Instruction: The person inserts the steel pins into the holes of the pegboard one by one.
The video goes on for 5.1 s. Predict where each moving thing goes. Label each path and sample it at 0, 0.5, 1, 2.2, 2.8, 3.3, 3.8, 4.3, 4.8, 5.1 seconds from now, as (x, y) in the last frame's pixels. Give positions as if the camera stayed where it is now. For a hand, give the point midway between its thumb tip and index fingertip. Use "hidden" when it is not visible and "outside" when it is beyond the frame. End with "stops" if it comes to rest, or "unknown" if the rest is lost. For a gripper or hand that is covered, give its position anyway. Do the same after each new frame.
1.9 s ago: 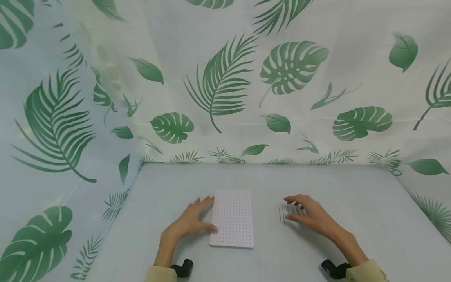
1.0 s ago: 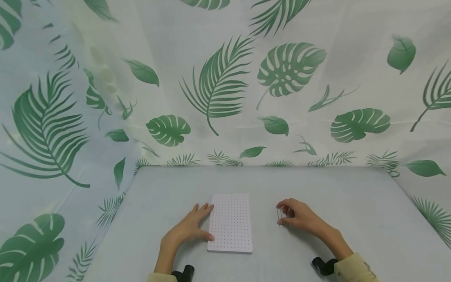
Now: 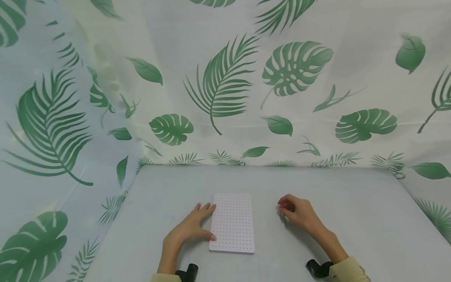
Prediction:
thin steel pin: (279, 207) (271, 203) (261, 202) (243, 199) (241, 201) stops
right hand: (287, 207) (277, 201) (267, 200) (251, 196) (248, 199) (249, 200) (260, 204) (271, 206) (284, 209) (289, 212)

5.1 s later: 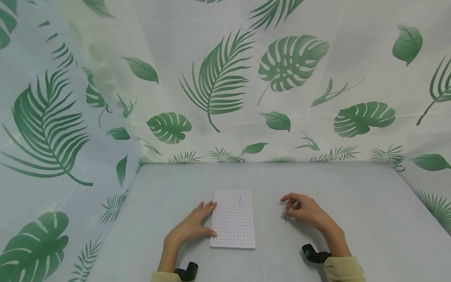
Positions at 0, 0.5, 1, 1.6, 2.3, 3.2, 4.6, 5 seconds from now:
thin steel pin: (285, 214) (285, 214) (285, 212) (282, 204) (275, 202) (264, 201) (244, 196) (243, 198)
right hand: (289, 208) (290, 211) (291, 211) (289, 204) (283, 201) (273, 199) (252, 195) (251, 197)

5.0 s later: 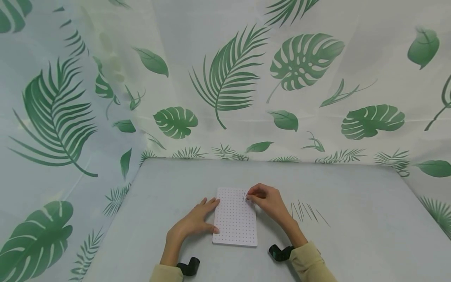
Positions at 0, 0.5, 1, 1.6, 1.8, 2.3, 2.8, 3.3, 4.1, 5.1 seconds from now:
thin steel pin: (292, 209) (292, 209) (292, 209) (292, 209) (292, 209) (292, 209) (292, 209) (293, 210) (293, 206) (277, 203)
right hand: (255, 196) (255, 195) (265, 198) (283, 202) (288, 204) (299, 210) (299, 210) (299, 211) (300, 207) (284, 204)

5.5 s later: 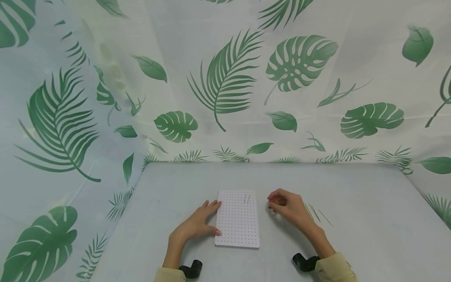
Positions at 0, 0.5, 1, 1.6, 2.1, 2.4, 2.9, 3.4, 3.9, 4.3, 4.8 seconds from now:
thin steel pin: (268, 203) (260, 201) (251, 201) (246, 202) stops
right hand: (276, 202) (268, 200) (260, 199) (255, 201) (254, 202) (253, 201) (255, 202) (263, 205) (272, 206) (279, 205) (294, 204)

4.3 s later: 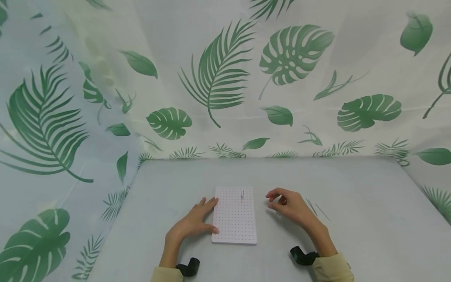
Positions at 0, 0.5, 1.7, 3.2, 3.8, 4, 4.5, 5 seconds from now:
thin steel pin: (295, 206) (295, 206) (295, 206) (299, 197) (295, 196) (293, 196) (283, 194) (274, 195)
right hand: (276, 201) (291, 200) (302, 207) (307, 196) (302, 194) (301, 193) (291, 192) (281, 194)

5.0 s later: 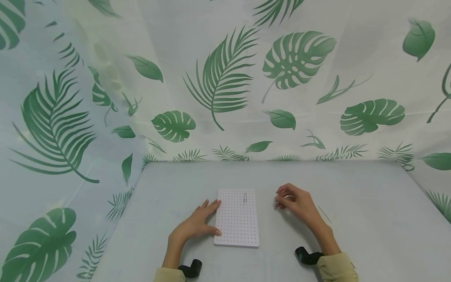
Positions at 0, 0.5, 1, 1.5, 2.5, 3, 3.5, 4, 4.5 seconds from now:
thin steel pin: (276, 197) (266, 197) (256, 197) (248, 199) (243, 202) stops
right hand: (284, 197) (273, 196) (264, 197) (256, 199) (252, 202) (250, 202) (251, 202) (261, 203) (275, 207)

